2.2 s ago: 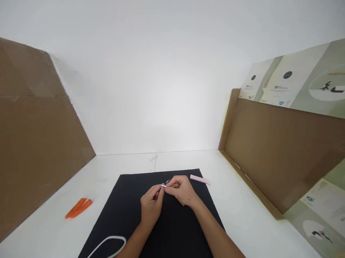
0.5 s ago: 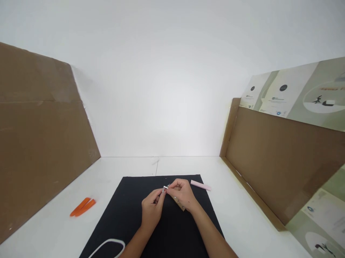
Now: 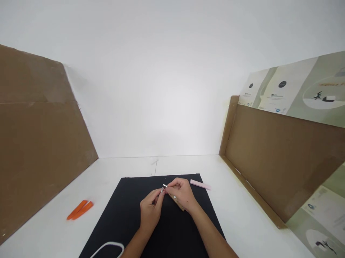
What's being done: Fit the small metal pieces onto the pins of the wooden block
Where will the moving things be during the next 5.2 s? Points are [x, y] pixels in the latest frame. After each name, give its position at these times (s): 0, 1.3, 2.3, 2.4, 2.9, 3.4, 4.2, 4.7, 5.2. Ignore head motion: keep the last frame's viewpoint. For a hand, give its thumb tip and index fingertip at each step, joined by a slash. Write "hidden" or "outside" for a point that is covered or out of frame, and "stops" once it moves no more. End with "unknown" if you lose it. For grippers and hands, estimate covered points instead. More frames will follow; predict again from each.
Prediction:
small silver magnet rod: [165, 186] [181, 171] [179, 172] [178, 173] [178, 173] [180, 171] [173, 183] [168, 191] [170, 188]
grey nail tip on metal stand: [163, 190] [174, 192] [178, 193] stops
grey nail tip on metal stand: hidden [180, 197] [180, 197] [180, 197] [180, 200] [172, 193] [168, 188] stops
left hand: [164, 192]/[166, 189] [174, 195]/[177, 198] [178, 202]/[179, 199] [178, 202]/[179, 199] [179, 200]/[179, 206] [173, 195]/[174, 194] [168, 190]/[169, 189] [169, 191]/[170, 191] [169, 192]/[171, 191]
right hand: [165, 188]/[169, 189] [181, 173]/[183, 173] [179, 175]/[181, 175] [179, 175]/[181, 175] [177, 176]/[181, 177] [180, 174]/[180, 171] [175, 182]/[175, 194] [170, 193]/[170, 204] [172, 187]/[172, 198]

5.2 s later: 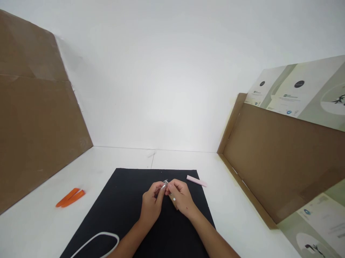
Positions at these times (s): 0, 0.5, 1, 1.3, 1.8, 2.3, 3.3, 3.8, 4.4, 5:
wooden block with pins: [172, 199] [172, 196] [171, 193] [174, 189] [177, 185] stops
small silver magnet rod: [166, 183] [165, 184] [158, 221] [161, 205] [168, 188] [166, 184] [168, 181] [166, 187] [168, 181] [168, 181]
grey nail tip on metal stand: [164, 186] [163, 185] [157, 181] [159, 181] [158, 180] [165, 184] stops
left hand: [165, 187]/[167, 186] [164, 187]/[166, 186] [158, 180]/[158, 179] [159, 182]/[159, 180] [160, 182]/[159, 180] [165, 186]/[166, 185] [166, 187]/[167, 186] [166, 187]/[166, 186] [168, 187]/[168, 187] [167, 187]/[168, 188]
right hand: [169, 182]/[167, 193] [166, 185]/[165, 197] [160, 218]/[168, 225] [165, 203]/[169, 211] [170, 182]/[171, 195] [169, 182]/[168, 195] [170, 181]/[168, 191] [168, 184]/[169, 199] [172, 180]/[170, 190] [171, 180]/[169, 190]

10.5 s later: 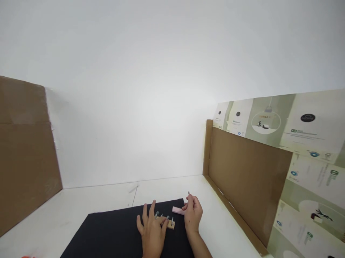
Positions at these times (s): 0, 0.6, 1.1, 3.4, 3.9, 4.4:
small silver magnet rod: [189, 193] [189, 193] [188, 193] [155, 215] [156, 212] [154, 215]
left hand: [164, 219]/[165, 221] [160, 228]/[164, 224] [171, 229]/[171, 222] unknown
right hand: [190, 194]/[186, 201] [190, 193]/[185, 201] [190, 193]/[185, 202] [157, 213]/[156, 225] [158, 210]/[157, 222] [156, 213]/[155, 225]

